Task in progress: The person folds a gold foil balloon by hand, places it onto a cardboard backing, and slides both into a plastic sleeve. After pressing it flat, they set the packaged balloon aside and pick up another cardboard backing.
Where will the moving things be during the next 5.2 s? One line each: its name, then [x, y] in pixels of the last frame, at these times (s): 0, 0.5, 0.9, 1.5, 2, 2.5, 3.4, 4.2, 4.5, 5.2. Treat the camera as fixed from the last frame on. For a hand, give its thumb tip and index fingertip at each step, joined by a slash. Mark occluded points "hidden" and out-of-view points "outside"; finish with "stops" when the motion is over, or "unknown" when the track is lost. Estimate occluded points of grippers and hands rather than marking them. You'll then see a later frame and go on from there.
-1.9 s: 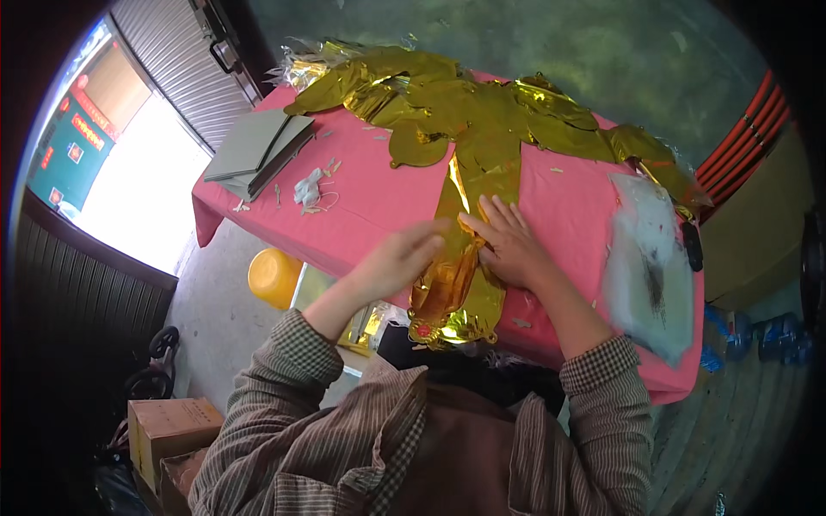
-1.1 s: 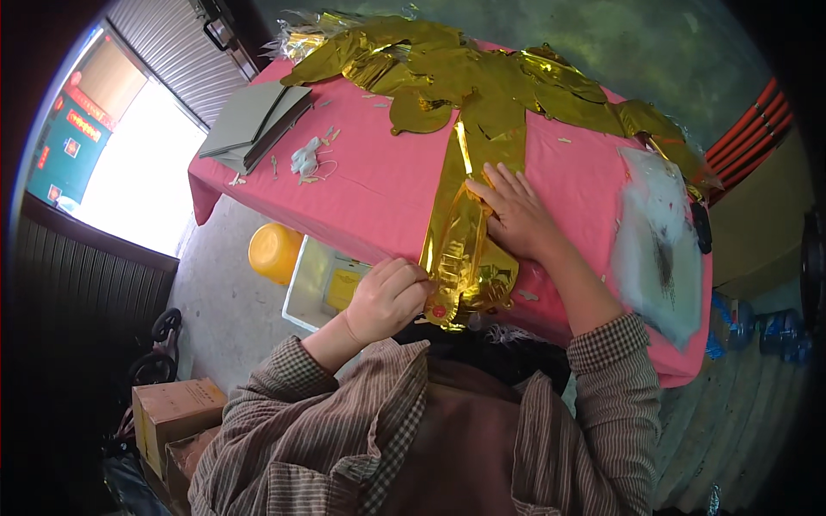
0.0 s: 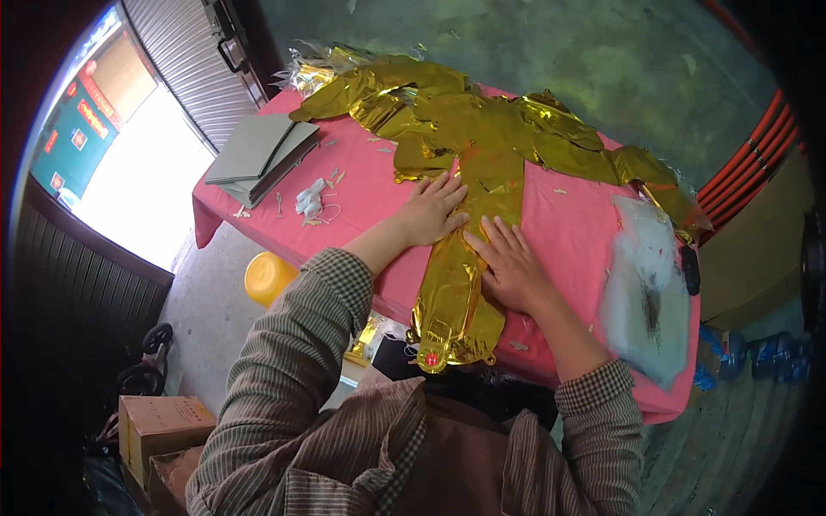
left hand: [463, 219]/[461, 186] [453, 280]/[460, 237] [453, 285]/[465, 242] unknown
right hand: [483, 267]/[468, 230] [486, 264]/[472, 227] [480, 272]/[474, 232] [528, 280]/[517, 263] [517, 287]/[505, 273] [518, 292]/[509, 276] [520, 302]/[508, 287] [506, 291]/[506, 287] [509, 267]/[507, 260] [509, 267]/[505, 257]

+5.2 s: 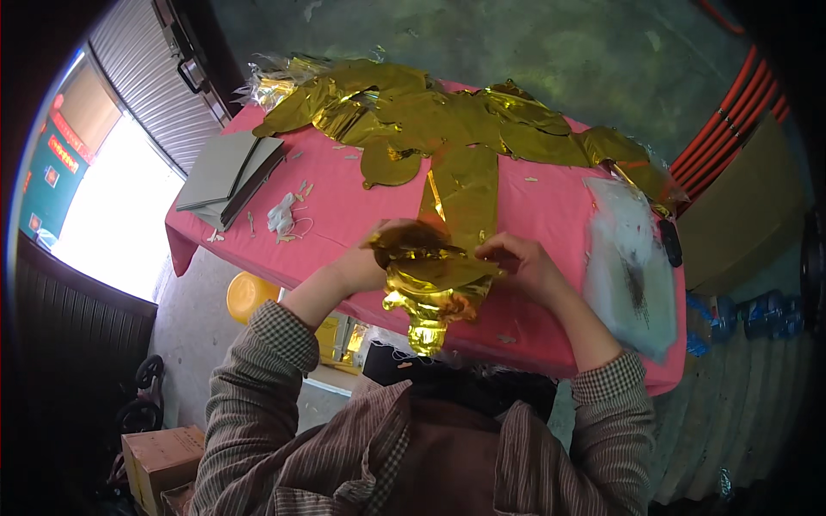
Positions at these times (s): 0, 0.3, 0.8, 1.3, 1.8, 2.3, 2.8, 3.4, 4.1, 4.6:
gold foil balloon: [447, 252] [457, 253] [459, 213] [452, 207] [449, 206] [454, 209] [447, 209] stops
left hand: [414, 272]/[430, 255] [415, 261]/[436, 250] [432, 232]/[430, 234] [433, 232]/[420, 228] [419, 236]/[415, 205] [445, 284]/[454, 245] [445, 286]/[451, 243] [404, 231]/[412, 210] [420, 216]/[409, 184] [417, 210]/[400, 187]
right hand: [489, 263]/[484, 254] [493, 279]/[487, 266] [489, 231]/[490, 241] [486, 225]/[491, 214] [481, 230]/[487, 221] [487, 217]/[498, 212] [454, 263]/[459, 219] stops

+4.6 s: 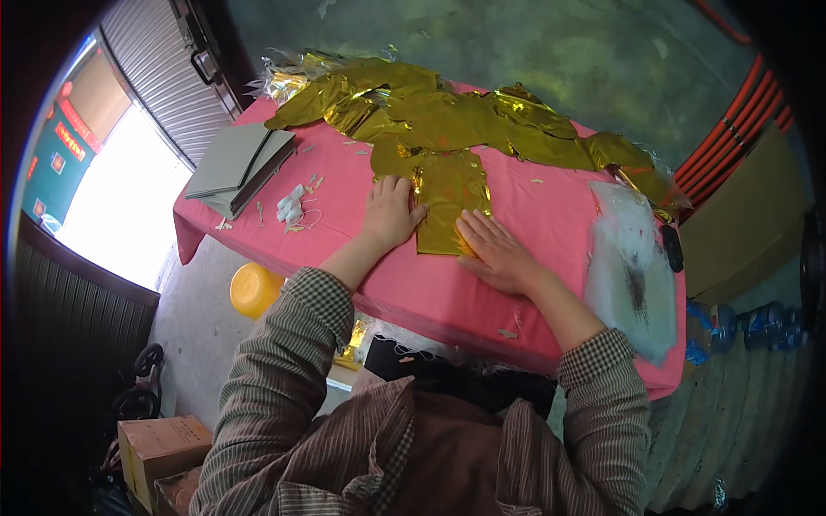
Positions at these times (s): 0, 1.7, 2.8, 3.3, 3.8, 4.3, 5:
gold foil balloon: [452, 204] [469, 229] [474, 239] [470, 239] [473, 240] [471, 242] [468, 263]
left hand: [423, 207]/[407, 184] [436, 211]/[429, 188] [434, 232]/[432, 213] [433, 226]/[429, 201] [432, 226]/[420, 224] [432, 227]/[422, 226] [431, 236]/[430, 228]
right hand: [458, 262]/[462, 219] [503, 214]/[515, 214] [504, 226]/[510, 195] [501, 228]/[499, 218] [501, 225]/[501, 218] [501, 232]/[499, 231] [501, 250]/[499, 237]

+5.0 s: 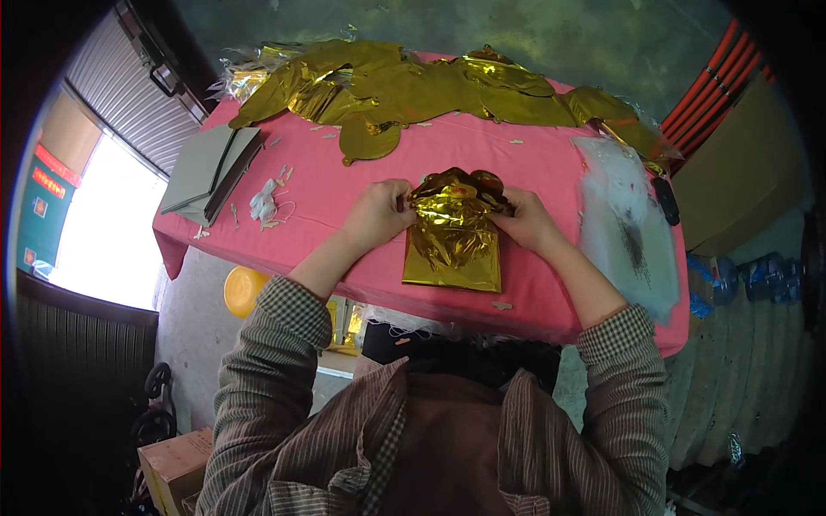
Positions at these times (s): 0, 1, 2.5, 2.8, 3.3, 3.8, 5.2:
gold foil balloon: [453, 235] [454, 241] [454, 247] [454, 251] stops
left hand: [410, 211]/[408, 203] [408, 214]/[407, 206] [414, 214]/[421, 203] [410, 219]/[418, 212] [411, 238]/[421, 219] [442, 283]/[457, 246] [436, 282]/[446, 239]
right hand: [486, 217]/[482, 204] [492, 217]/[489, 211] [492, 223]/[481, 210] [495, 225]/[481, 209] [497, 236]/[479, 206] [502, 237]/[478, 207] [502, 237]/[499, 229]

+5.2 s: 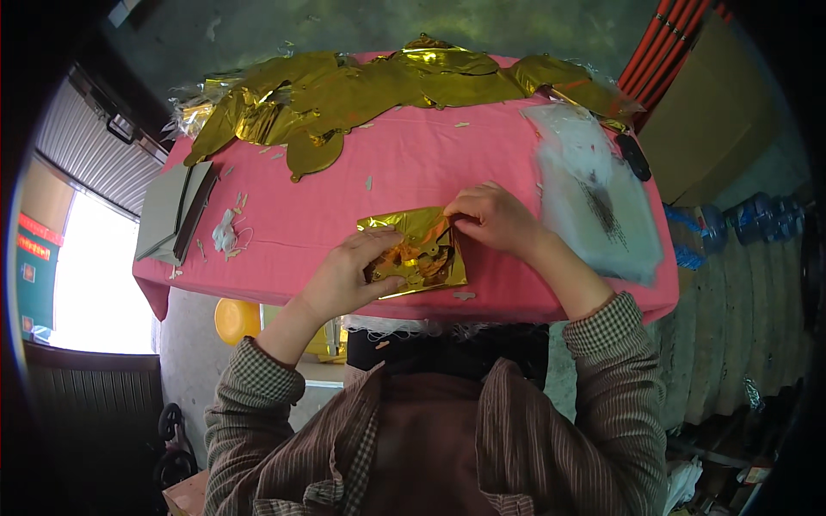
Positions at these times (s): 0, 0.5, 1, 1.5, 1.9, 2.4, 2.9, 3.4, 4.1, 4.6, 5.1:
left hand: [398, 282]/[400, 237] [397, 282]/[400, 238] [398, 282]/[400, 240] [413, 283]/[431, 241] [419, 288]/[435, 249] [422, 291]/[434, 241] [420, 287]/[422, 228] [423, 294]/[432, 246] [426, 294]/[434, 246] [416, 285]/[422, 248] [355, 236]/[371, 219]
right hand: [458, 224]/[454, 217] [463, 230]/[461, 225] [456, 249]/[456, 237] [456, 259]/[455, 239] [466, 251]/[456, 237] [469, 232]/[466, 221] [454, 226]/[444, 218] [456, 231]/[452, 225] [477, 219]/[465, 193] [413, 278]/[420, 215] unknown

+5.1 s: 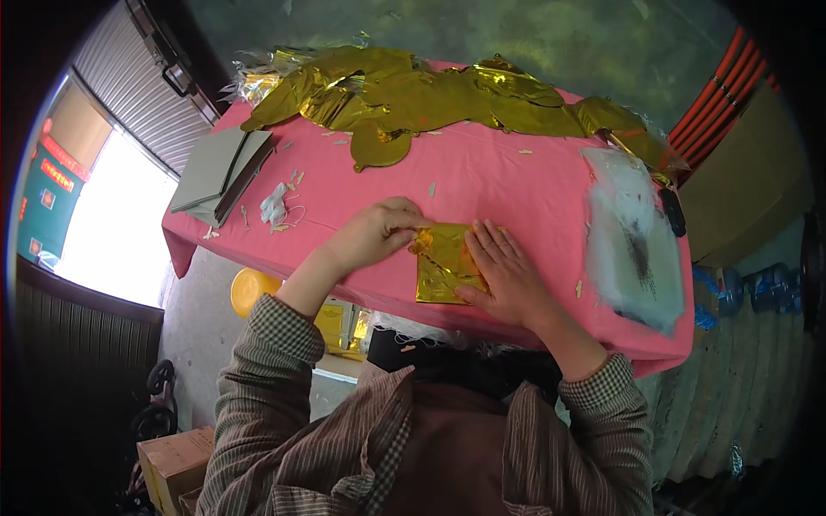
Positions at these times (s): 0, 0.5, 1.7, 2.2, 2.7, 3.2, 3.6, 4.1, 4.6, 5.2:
left hand: [409, 238]/[428, 224] [414, 250]/[430, 236] [416, 248]/[422, 241] [409, 242]/[424, 227] [415, 240]/[421, 229] [415, 240]/[421, 229] [410, 240]/[418, 229] [416, 245]/[423, 234] [423, 241]/[418, 234] [421, 246]/[418, 241]

